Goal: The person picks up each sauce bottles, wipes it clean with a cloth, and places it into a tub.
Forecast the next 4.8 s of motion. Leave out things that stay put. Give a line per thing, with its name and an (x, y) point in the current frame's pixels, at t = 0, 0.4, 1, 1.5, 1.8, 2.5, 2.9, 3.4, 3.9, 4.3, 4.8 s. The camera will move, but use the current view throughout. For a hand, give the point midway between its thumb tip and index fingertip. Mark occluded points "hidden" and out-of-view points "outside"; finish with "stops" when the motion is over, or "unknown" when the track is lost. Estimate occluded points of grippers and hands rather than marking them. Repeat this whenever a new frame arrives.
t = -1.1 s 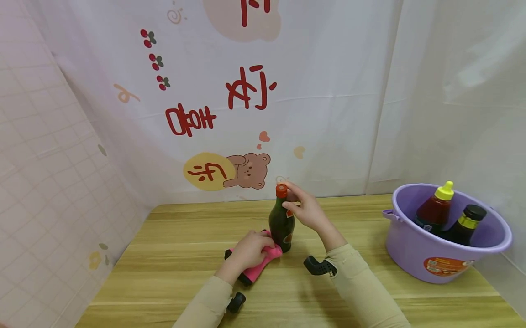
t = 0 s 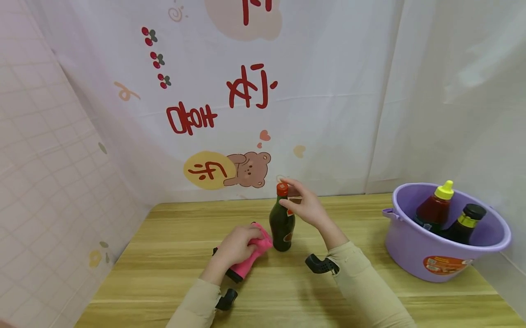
green sauce bottle with red cap: (282, 220) (282, 220) (285, 221) (307, 206) (335, 186) (424, 155) (441, 172) (436, 191) (431, 206) (429, 213) (426, 218)
pink cloth with black edge: (248, 253) (246, 252) (250, 251) (257, 252) (262, 253) (272, 257) (279, 259) stops
left hand: (261, 245) (260, 242) (264, 241) (271, 243) (275, 245) (287, 250) (296, 254) (297, 256) stops
right hand: (280, 191) (279, 192) (284, 193) (313, 177) (346, 153) (454, 109) (471, 124) (457, 155) (446, 174) (438, 185) (431, 196)

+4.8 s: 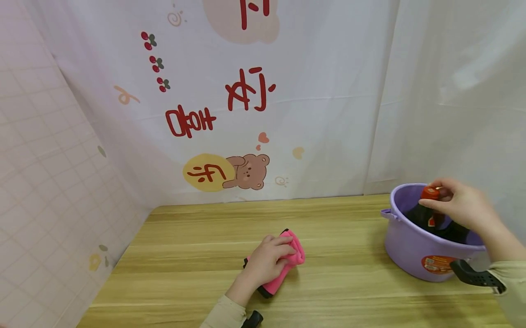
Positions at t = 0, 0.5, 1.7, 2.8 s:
pink cloth with black edge: (279, 263) (279, 264) (271, 256) (249, 250)
left hand: (296, 260) (296, 260) (288, 253) (262, 245)
right hand: (427, 197) (429, 200) (433, 189) (372, 205)

